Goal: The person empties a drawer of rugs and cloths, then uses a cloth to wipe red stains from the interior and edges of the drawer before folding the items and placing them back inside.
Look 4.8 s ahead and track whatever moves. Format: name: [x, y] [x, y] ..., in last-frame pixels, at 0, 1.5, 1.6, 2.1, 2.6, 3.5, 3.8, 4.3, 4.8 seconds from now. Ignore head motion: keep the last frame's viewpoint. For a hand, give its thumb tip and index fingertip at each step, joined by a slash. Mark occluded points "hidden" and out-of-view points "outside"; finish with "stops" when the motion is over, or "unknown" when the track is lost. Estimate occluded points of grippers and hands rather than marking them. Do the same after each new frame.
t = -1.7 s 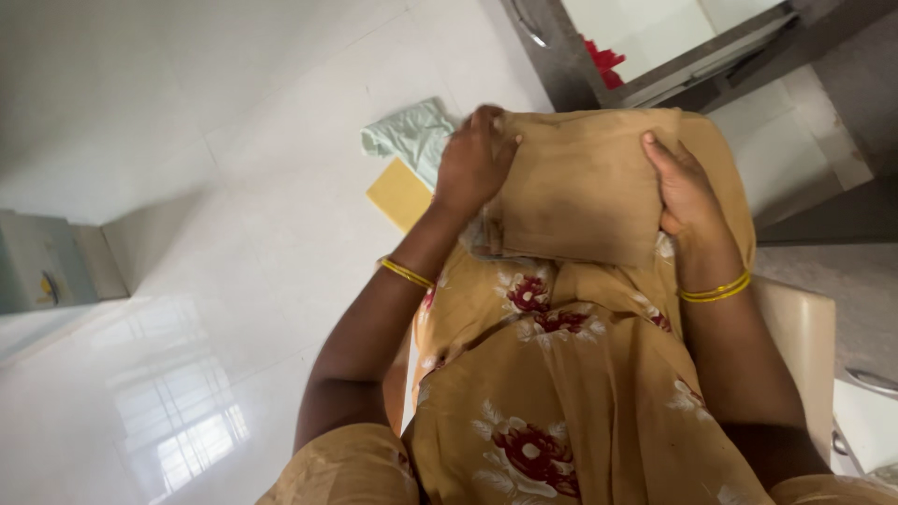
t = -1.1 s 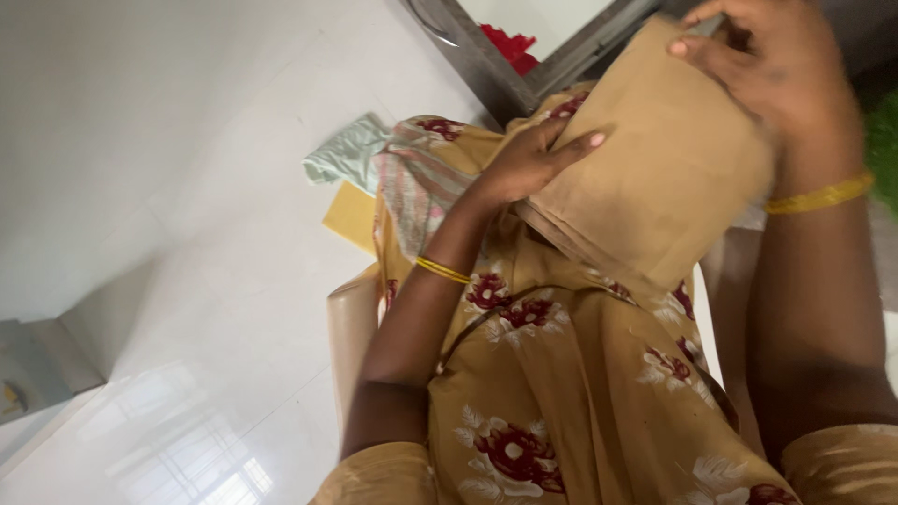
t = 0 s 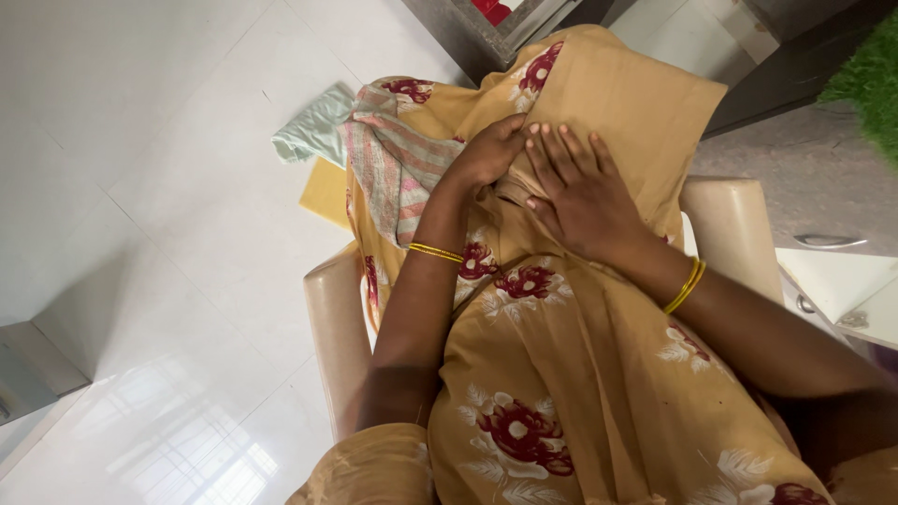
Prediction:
folded tan cloth: [617, 133] [625, 124] [606, 139] [613, 136] [619, 128] [690, 82] [598, 139] [611, 133] [593, 140]
left hand: [535, 127]/[534, 120] [534, 153]/[530, 121] [529, 125]/[541, 143] [539, 162]/[535, 134] [526, 169]/[530, 130] [516, 106]/[530, 88] [517, 111]/[516, 99] [520, 105]/[520, 112] [517, 102]/[519, 108]
right hand: [530, 203]/[532, 139] [603, 166]/[573, 149] [621, 113]/[595, 92] [563, 126]/[583, 59] [530, 220]/[538, 149] [824, 42]/outside [688, 85]/[722, 28] [542, 139]/[567, 75] [600, 129]/[648, 69]

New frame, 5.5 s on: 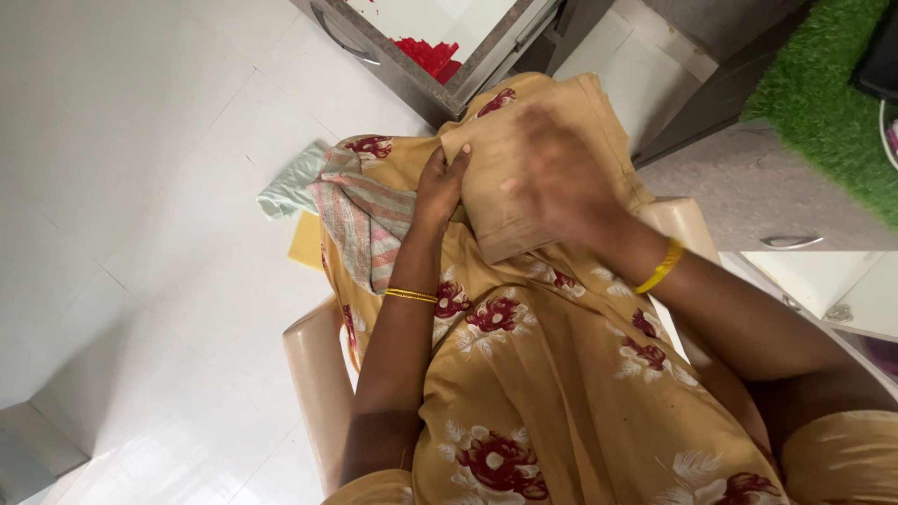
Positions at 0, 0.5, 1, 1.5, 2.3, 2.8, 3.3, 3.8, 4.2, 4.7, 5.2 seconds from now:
folded tan cloth: [540, 164] [537, 167] [543, 167] [567, 128] [547, 141] [503, 143] stops
mint green cloth: [293, 182] [293, 182] [293, 182] [293, 182] [293, 182] [293, 182] [293, 182] [293, 182] [293, 182] [318, 190] [308, 180]
left hand: [465, 146]/[469, 142] [466, 150]/[464, 145] [463, 147]/[463, 141] [500, 216]/[499, 179] [559, 186]/[522, 125] [493, 224]/[499, 199] [220, 183]/[134, 177] unknown
right hand: [519, 180]/[531, 117] [559, 97]/[594, 31] [569, 108]/[594, 101] [692, 118]/[672, 76] [504, 129]/[526, 87] [491, 193]/[489, 158] [378, 132]/[362, 34] [273, 165]/[233, 92] [303, 221]/[286, 195] [294, 224]/[285, 205] [287, 229]/[277, 214]

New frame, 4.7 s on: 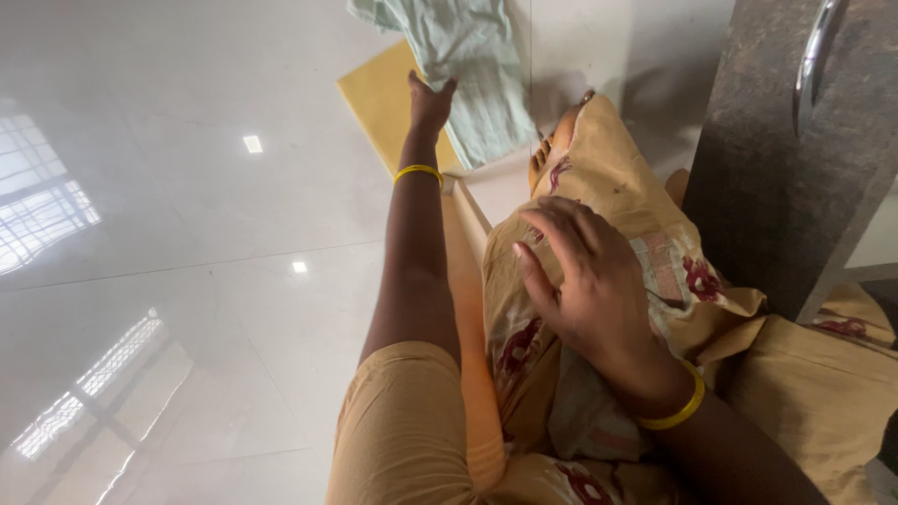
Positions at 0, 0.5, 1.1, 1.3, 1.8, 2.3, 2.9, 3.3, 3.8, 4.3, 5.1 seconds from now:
mint green cloth: [470, 70] [473, 50] [465, 47] [456, 44] [506, 22] outside outside outside [850, 491] outside outside
pink and grey striped rag: [610, 393] [610, 393] [610, 393] [610, 393] [610, 393] [610, 393] [610, 393] [610, 393] [661, 357] outside [887, 459]
left hand: [457, 78]/[414, 67] [459, 55]/[445, 61] [456, 60]/[428, 52] [459, 69]/[448, 65] [483, 71]/[478, 36] [606, 413]/[670, 400] [658, 419]/[684, 347] [761, 376]/[747, 311] [597, 317]/[626, 292] outside [696, 331]/[711, 280]
right hand: [520, 247]/[529, 210] [507, 246]/[509, 212] [507, 237]/[503, 209] [501, 228]/[497, 202] [522, 199]/[526, 186] [789, 346]/[755, 258] outside [822, 396]/[864, 348] [814, 384]/[852, 336] outside [800, 398]/[792, 353]

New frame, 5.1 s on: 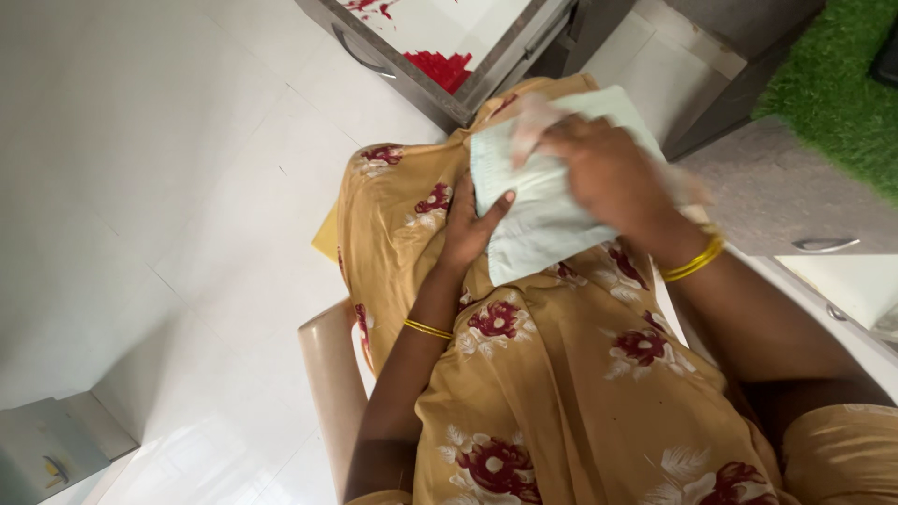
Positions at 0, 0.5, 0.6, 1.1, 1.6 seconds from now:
mint green cloth: [561, 189] [578, 165] [568, 169] [476, 146] [478, 167]
pink and grey striped rag: [561, 140] [719, 190] [704, 184] [610, 163] hidden
left hand: [510, 195]/[491, 162] [600, 235]/[575, 151] [617, 253]/[586, 151] [453, 172]/[458, 156] [403, 166]/[435, 146]
right hand: [585, 165]/[545, 148] [642, 150]/[675, 145] [625, 152]/[651, 148] [621, 140]/[612, 108] unknown

